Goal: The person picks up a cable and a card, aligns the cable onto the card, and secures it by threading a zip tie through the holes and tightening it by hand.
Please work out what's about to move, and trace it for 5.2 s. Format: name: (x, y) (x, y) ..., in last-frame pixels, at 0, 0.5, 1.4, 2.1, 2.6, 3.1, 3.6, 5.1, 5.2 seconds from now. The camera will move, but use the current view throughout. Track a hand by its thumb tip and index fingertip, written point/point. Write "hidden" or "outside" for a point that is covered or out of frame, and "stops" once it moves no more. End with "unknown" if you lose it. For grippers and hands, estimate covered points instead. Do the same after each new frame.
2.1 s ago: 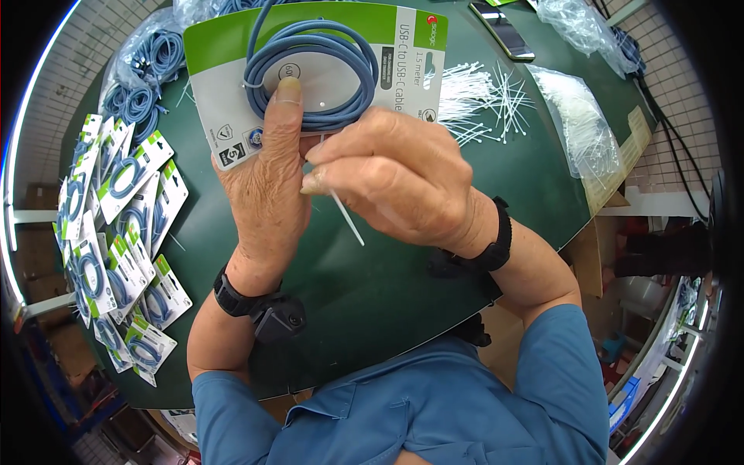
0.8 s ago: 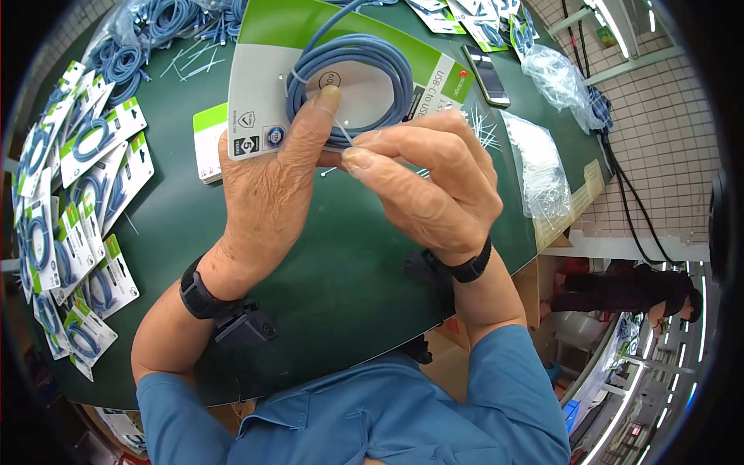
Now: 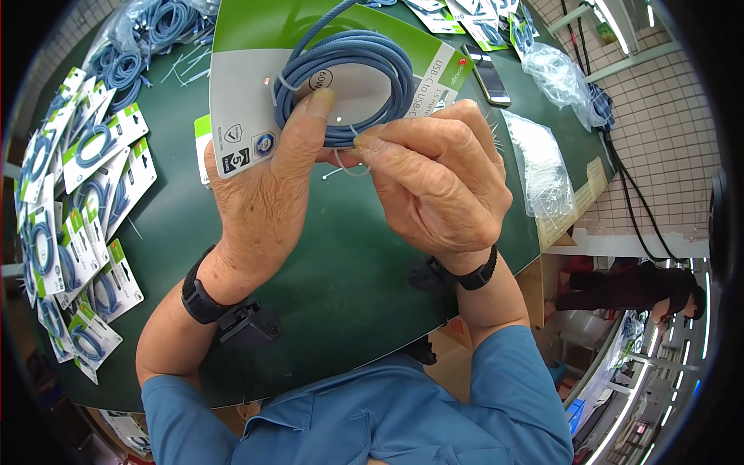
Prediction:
green and white packaging card: (337, 81) (336, 83) (338, 99) (362, 101) (372, 126) (364, 128) (377, 129) (319, 133) (314, 135)
coiled blue USB cable: (344, 86) (342, 89) (338, 96) (354, 94) (367, 123) (353, 121) (371, 128) (313, 133) (307, 135)
white zip tie: (352, 157) (343, 153) hidden (325, 152) (317, 175) (331, 169) (355, 170) hidden hidden
left hand: (326, 119)/(341, 86) (328, 117)/(326, 87) (312, 143)/(325, 101) (330, 99)/(337, 73) (352, 127)/(349, 85) (341, 127)/(338, 98) (382, 185)/(371, 129) (308, 154)/(296, 127) (303, 158)/(290, 130)
right hand: (372, 153)/(371, 144) (364, 146)/(358, 150) (352, 162)/(343, 142) (457, 86)/(448, 70) (393, 146)/(372, 125) (374, 175)/(362, 130) (386, 177)/(373, 132) (377, 119)/(364, 97) (368, 126)/(358, 103)

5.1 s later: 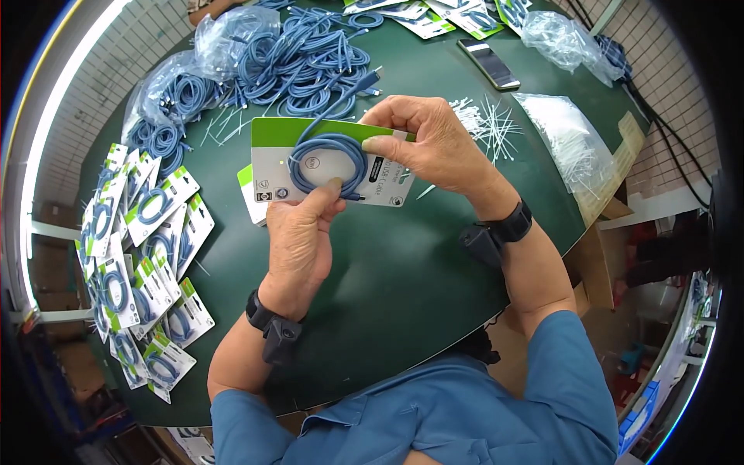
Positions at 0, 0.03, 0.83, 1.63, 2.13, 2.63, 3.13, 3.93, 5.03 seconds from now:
green and white packaging card: (332, 164) (330, 167) (355, 221) (340, 218) (340, 218) (342, 219) (394, 226) (398, 242) (403, 221)
coiled blue USB cable: (328, 165) (324, 168) (336, 235) (336, 236) (336, 237) (337, 240) (375, 242) (386, 253) (387, 232)
white zip tie: hidden hidden (345, 250) (326, 206) (327, 206) (329, 207) (364, 212) (368, 225) (375, 208)
white zip tie: hidden hidden hidden hidden hidden hidden (388, 180) (372, 181) (378, 165)
left hand: (330, 183)/(317, 162) (326, 187)/(314, 166) (320, 236)/(318, 192) (313, 242)/(311, 235) (310, 242)/(312, 235) (311, 243)/(313, 240) (343, 248)/(347, 239) (359, 267)/(359, 257) (359, 245)/(358, 232)
right hand: (371, 141)/(359, 125) (366, 149)/(356, 131) (345, 204)/(344, 187) (355, 225)/(355, 209) (359, 229)/(353, 216) (359, 227)/(353, 217) (421, 152)/(418, 144) (384, 180)/(385, 171) (373, 151)/(373, 162)

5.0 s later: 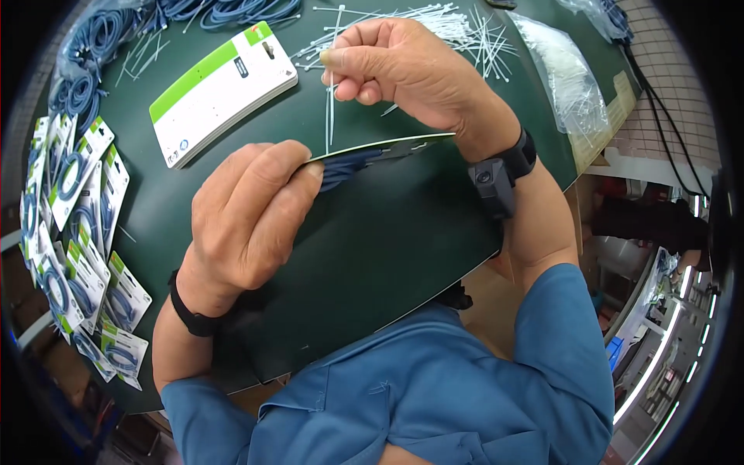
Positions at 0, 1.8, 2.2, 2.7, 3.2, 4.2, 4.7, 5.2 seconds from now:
green and white packaging card: (370, 151) hidden (371, 150) (372, 155) (371, 161) (293, 175) (299, 176) (306, 181)
coiled blue USB cable: (346, 167) hidden (347, 168) (346, 174) (341, 178) (291, 171) (296, 172) (302, 176)
white zip tie: (332, 72) (317, 102) (326, 156) (338, 182) (336, 163) (271, 106) (271, 106) (267, 113)
right hand: (326, 53)/(325, 70) (312, 81)/(315, 101) (309, 123)/(306, 132) (309, 146)/(298, 148) (329, 119)/(312, 114) (284, 142)/(264, 109) (273, 137)/(258, 113) (272, 128)/(284, 112)

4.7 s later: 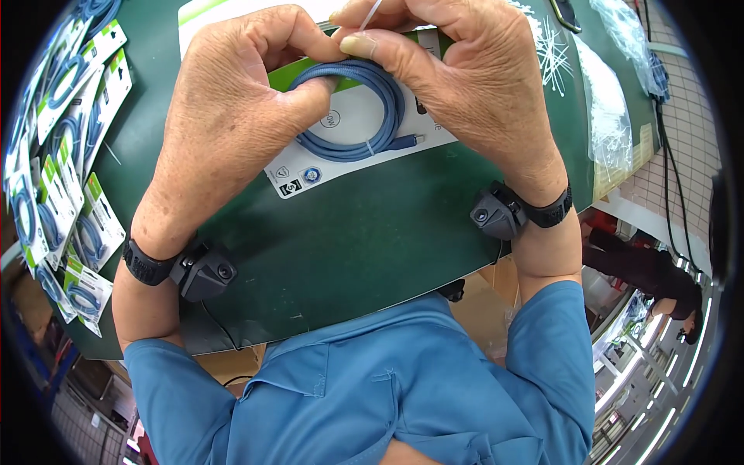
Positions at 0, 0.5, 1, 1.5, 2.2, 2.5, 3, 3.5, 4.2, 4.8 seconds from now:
green and white packaging card: (349, 116) (354, 124) (359, 131) (360, 134) (362, 138) (362, 138) (362, 136) (358, 137) (358, 129) (361, 125)
coiled blue USB cable: (346, 110) (351, 117) (358, 125) (360, 129) (363, 134) (363, 135) (360, 132) (351, 131) (349, 126) (348, 124)
white zip tie: (369, 17) (352, 26) (352, 55) (352, 50) (356, 50) (357, 50) (354, 45) (374, 62) (357, 68) (360, 91)
left hand: (318, 85)/(332, 62) (313, 92)/(333, 67) (330, 97)/(345, 73) (334, 105)/(347, 87) (334, 110)/(345, 97) (333, 112)/(343, 99) (329, 107)/(343, 93) (332, 99)/(346, 79) (326, 98)/(344, 79) (310, 98)/(341, 79)
right hand: (353, 55)/(352, 18) (353, 45)/(374, 32) (358, 29)/(381, 22) (361, 19)/(381, 13) (359, 12)/(385, 7) (359, 8)/(382, 8) (350, 28)/outside (364, 83)/(332, 67) (379, 100)/(359, 85) (379, 122)/(398, 128)

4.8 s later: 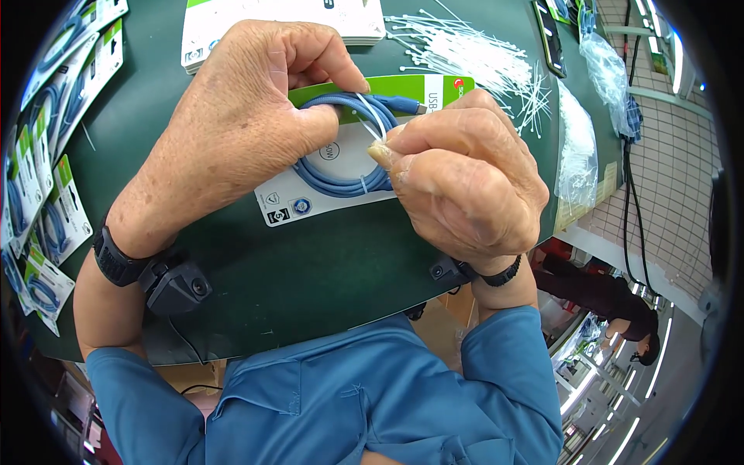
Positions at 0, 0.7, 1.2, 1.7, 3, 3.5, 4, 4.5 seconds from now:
green and white packaging card: (358, 149) (353, 153) (348, 163) (392, 150) (390, 157) (391, 159) (403, 169) (405, 169)
coiled blue USB cable: (345, 145) (344, 148) (346, 155) (356, 152) (346, 162) (351, 169) (364, 181) (372, 176)
white zip tie: hidden hidden hidden (375, 200) (374, 112) (367, 131) (373, 134) (365, 142)
white zip tie: (373, 119) (376, 116) (360, 121) (363, 120) (360, 117) (348, 129) (334, 128) (329, 130)
left hand: (312, 113)/(347, 99) (318, 115)/(350, 100) (327, 123)/(354, 110) (314, 116)/(352, 98) (293, 153)/(332, 136) (296, 156)/(313, 163) (310, 186)/(372, 157) (328, 195)/(368, 156)
right hand: (382, 151)/(409, 163) (377, 141)/(405, 151) (376, 152)/(372, 155) (500, 54)/(508, 46) (384, 120)/(388, 123) (377, 112)/(379, 114) (353, 108)/(356, 106) (349, 120)/(351, 119)

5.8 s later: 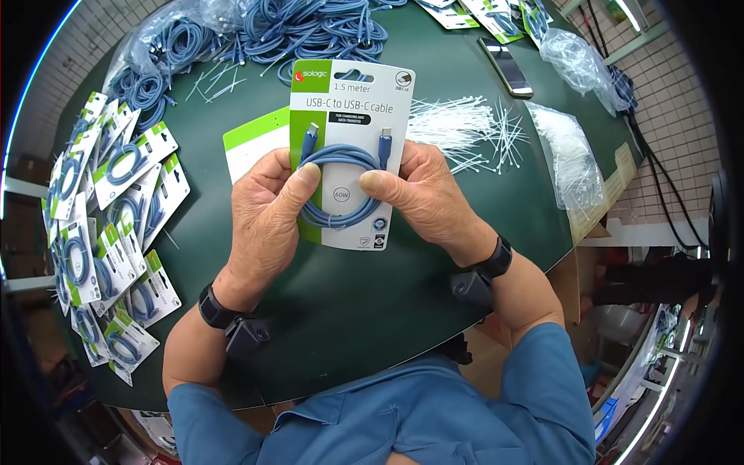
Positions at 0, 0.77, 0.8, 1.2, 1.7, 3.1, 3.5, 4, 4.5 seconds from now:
green and white packaging card: (348, 153) (338, 154) (340, 153) (348, 152) (333, 162) (340, 171) (358, 183) (342, 165) (345, 173)
coiled blue USB cable: (341, 186) (341, 195) (343, 195) (349, 187) (340, 196) (341, 201) (360, 218) (345, 200) (345, 199)
left hand: (312, 166)/(321, 156) (336, 179)/(325, 132) (336, 179)/(321, 133) (348, 179)/(343, 143) (336, 180)/(333, 163) (341, 186)/(342, 169) (363, 195)/(361, 178) (348, 183)/(341, 151) (337, 169)/(335, 153)
right hand: (362, 176)/(344, 160) (359, 183)/(345, 161) (359, 185)/(346, 161) (363, 174)/(349, 158) (350, 180)/(333, 167) (352, 151)/(349, 136) (379, 160)/(367, 142) (358, 189)/(353, 144) (356, 180)/(355, 148)

